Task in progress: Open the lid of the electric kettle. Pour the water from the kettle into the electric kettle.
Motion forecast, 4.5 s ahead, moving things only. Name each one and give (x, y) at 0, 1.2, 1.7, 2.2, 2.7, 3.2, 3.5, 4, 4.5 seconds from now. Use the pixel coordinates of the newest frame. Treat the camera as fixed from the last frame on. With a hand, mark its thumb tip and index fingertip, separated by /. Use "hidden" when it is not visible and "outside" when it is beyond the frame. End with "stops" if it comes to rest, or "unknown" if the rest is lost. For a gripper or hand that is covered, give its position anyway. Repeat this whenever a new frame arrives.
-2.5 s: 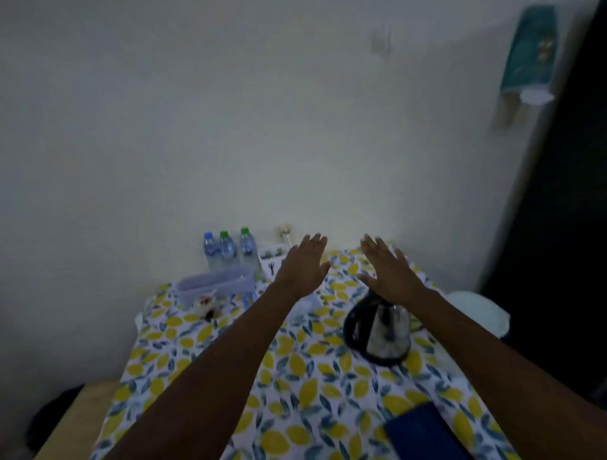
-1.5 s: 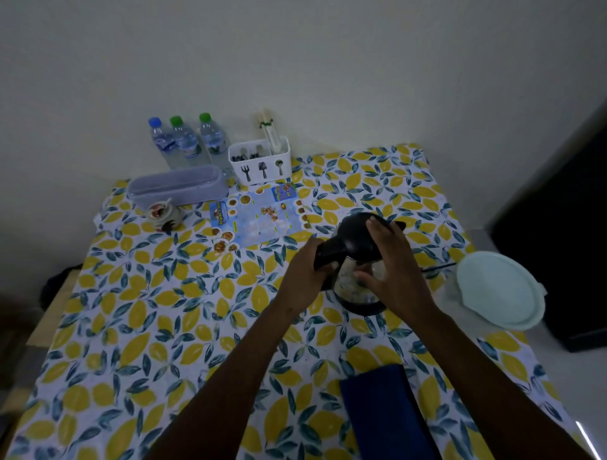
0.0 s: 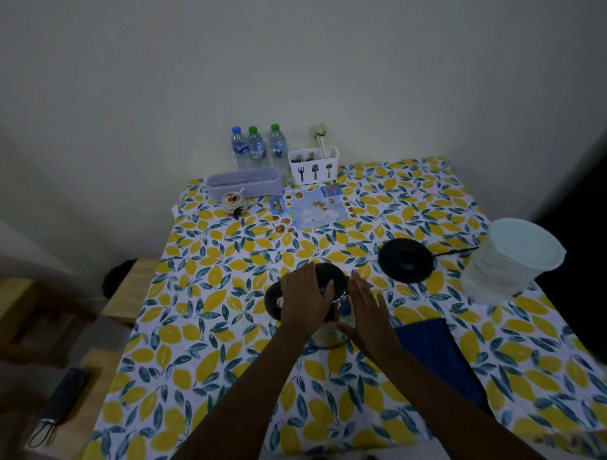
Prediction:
clear plastic pitcher with mint lid: (510, 261) (510, 261) (510, 261) (517, 252) (510, 257) (492, 269) (455, 275) (403, 277) (393, 270)
left hand: (330, 278)/(313, 264) (357, 289)/(358, 266) (495, 270)/(496, 248) (555, 269)/(532, 241) (549, 278)/(530, 247) (532, 291)/(514, 259) (499, 293)/(474, 257) (418, 310)/(403, 247) (403, 293)/(374, 242)
right hand: (335, 324)/(352, 282) (378, 325)/(400, 287) (525, 311)/(555, 287) (559, 239)/(544, 246) (546, 248)/(537, 261) (532, 257)/(541, 280) (496, 251)/(508, 275) (427, 240)/(432, 258) (399, 227)/(423, 245)

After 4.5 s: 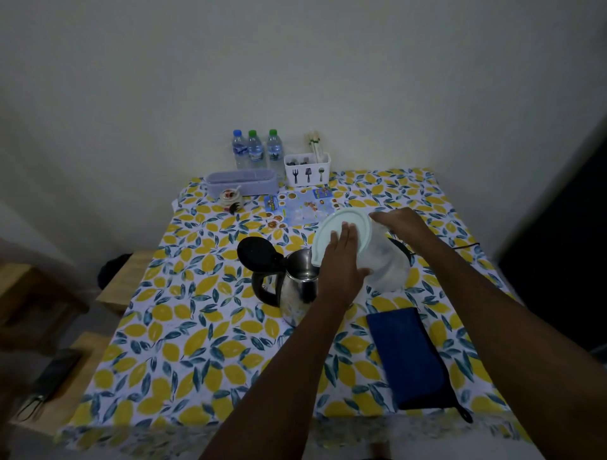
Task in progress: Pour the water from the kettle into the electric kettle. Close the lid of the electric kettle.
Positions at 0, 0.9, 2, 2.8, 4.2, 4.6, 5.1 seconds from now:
clear plastic pitcher with mint lid: (365, 252) (358, 247) (361, 249) (408, 255) (463, 253) stops
left hand: (372, 271)/(348, 226) (364, 265)/(334, 225) (365, 267)/(339, 225) (419, 273)/(420, 229) (450, 268)/(452, 248) (369, 274)/(368, 255) (271, 265)/(254, 240)
right hand: (370, 213)/(389, 228) (352, 209)/(371, 221) (360, 210)/(372, 226) (437, 230)/(441, 245) (472, 277)/(493, 254) (376, 300)/(397, 259) (315, 301)/(337, 258)

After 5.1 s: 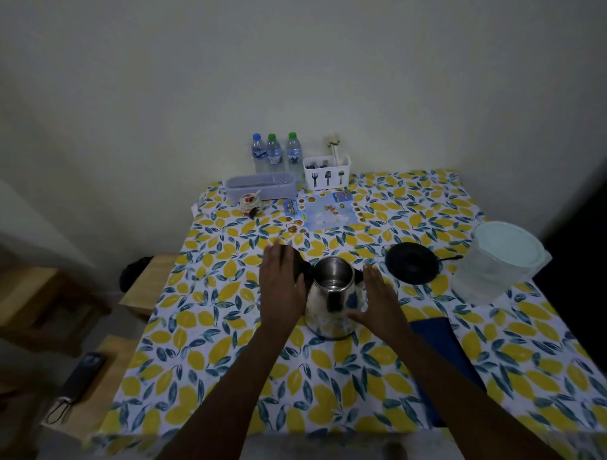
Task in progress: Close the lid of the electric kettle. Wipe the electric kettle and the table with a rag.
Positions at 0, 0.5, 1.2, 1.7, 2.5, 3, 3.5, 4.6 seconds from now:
steel electric kettle with black lid and handle: (331, 297) (335, 297) (337, 299) (331, 292) (331, 292) (330, 298) (318, 309) (336, 298)
blue rag with black trim: (446, 360) (446, 360) (446, 360) (446, 360) (417, 330) (349, 262) (333, 271) (367, 276)
left hand: (300, 274)/(283, 248) (334, 282)/(339, 254) (343, 291)/(348, 268) (393, 348)/(394, 326) (385, 319)/(382, 303) (310, 276)/(301, 267) (304, 279)/(302, 274) (337, 281)/(324, 254)
right hand: (344, 312)/(366, 267) (344, 302)/(360, 270) (350, 310)/(368, 270) (409, 363)/(420, 337) (418, 321)/(413, 304) (345, 256)/(340, 240) (320, 297)/(323, 270) (347, 252)/(340, 263)

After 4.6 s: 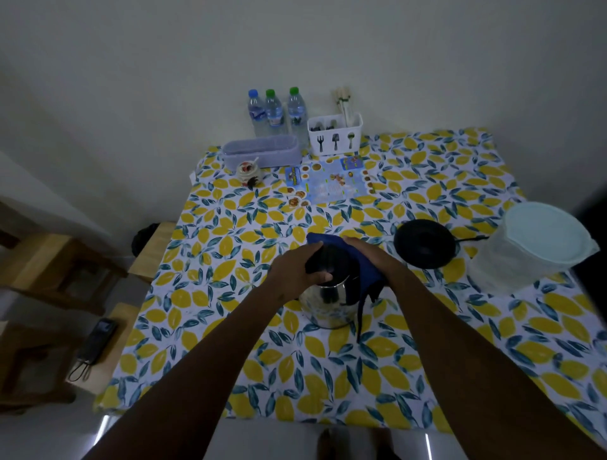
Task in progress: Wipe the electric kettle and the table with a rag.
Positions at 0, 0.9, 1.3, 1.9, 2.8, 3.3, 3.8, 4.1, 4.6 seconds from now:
steel electric kettle with black lid and handle: (332, 286) (334, 280) (327, 278) (314, 246) stops
blue rag with black trim: (365, 270) (337, 311) (349, 311) (374, 301) (328, 335) (338, 332) (379, 323) (378, 334) (372, 325)
left hand: (330, 274)/(318, 241) (330, 275)/(321, 242) (313, 280)/(307, 255) (285, 247)/(277, 246) (286, 361)/(263, 325) (277, 372)/(257, 331) (295, 370)/(279, 326) (305, 373)/(287, 327) (306, 372)/(284, 328)
right hand: (345, 240)/(338, 250) (346, 305)/(357, 306) (369, 304)/(372, 299) (375, 297)/(383, 288) (305, 343)/(299, 322) (310, 335)/(308, 315) (355, 320)/(352, 302) (352, 337)/(351, 316) (340, 333)/(339, 315)

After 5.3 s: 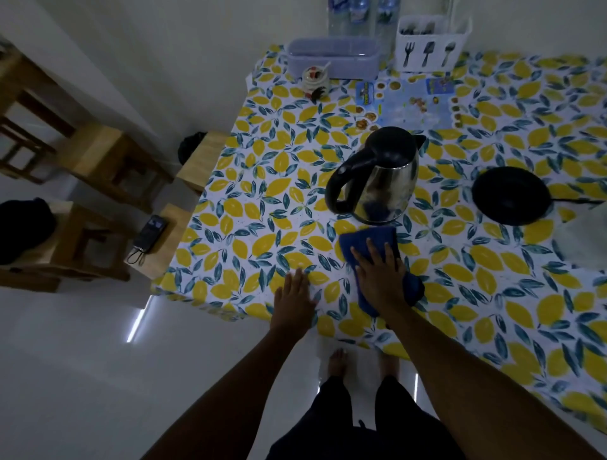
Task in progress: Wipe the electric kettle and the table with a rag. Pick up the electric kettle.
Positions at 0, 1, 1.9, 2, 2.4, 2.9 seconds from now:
steel electric kettle with black lid and handle: (383, 177) (383, 177) (379, 178) (378, 179) (416, 166) (532, 164)
blue rag with black trim: (377, 267) (486, 319) (477, 330) stops
left hand: (316, 296)/(303, 271) (448, 306)/(450, 270) (356, 181)/(351, 156) (349, 181)/(350, 166) (383, 159)/(388, 152) (508, 137)/(508, 131)
right hand: (358, 269)/(356, 250) (483, 315)/(491, 299) (387, 185)/(402, 130) (384, 187)/(400, 130) (426, 171)/(458, 115) (551, 160)/outside

